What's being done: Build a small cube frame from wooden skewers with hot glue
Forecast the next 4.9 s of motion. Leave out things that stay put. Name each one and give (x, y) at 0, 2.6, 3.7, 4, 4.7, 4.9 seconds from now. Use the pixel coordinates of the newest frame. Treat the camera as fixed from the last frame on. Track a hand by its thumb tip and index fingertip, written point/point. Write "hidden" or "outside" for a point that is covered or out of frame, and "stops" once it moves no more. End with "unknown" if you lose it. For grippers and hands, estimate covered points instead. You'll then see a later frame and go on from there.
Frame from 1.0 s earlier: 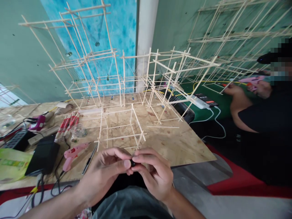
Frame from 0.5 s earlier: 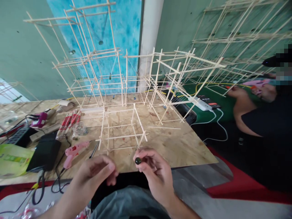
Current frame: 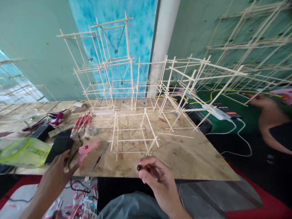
dark marble with thread: (140, 168) (138, 169) (143, 171) (142, 170) (144, 169) (152, 162)
light pink hot glue gun: (87, 150) (101, 179) (84, 151) stops
left hand: (77, 161)/(70, 153) (105, 188)/(95, 203) (87, 155)/(84, 154) (86, 159)/(79, 153) (133, 171)/(138, 173) (119, 185)/(125, 181)
right hand: (139, 170)/(140, 167) (138, 172)/(137, 167) (141, 173)/(142, 169) (140, 172)/(141, 168) (143, 169)/(142, 167) (151, 163)/(150, 160)

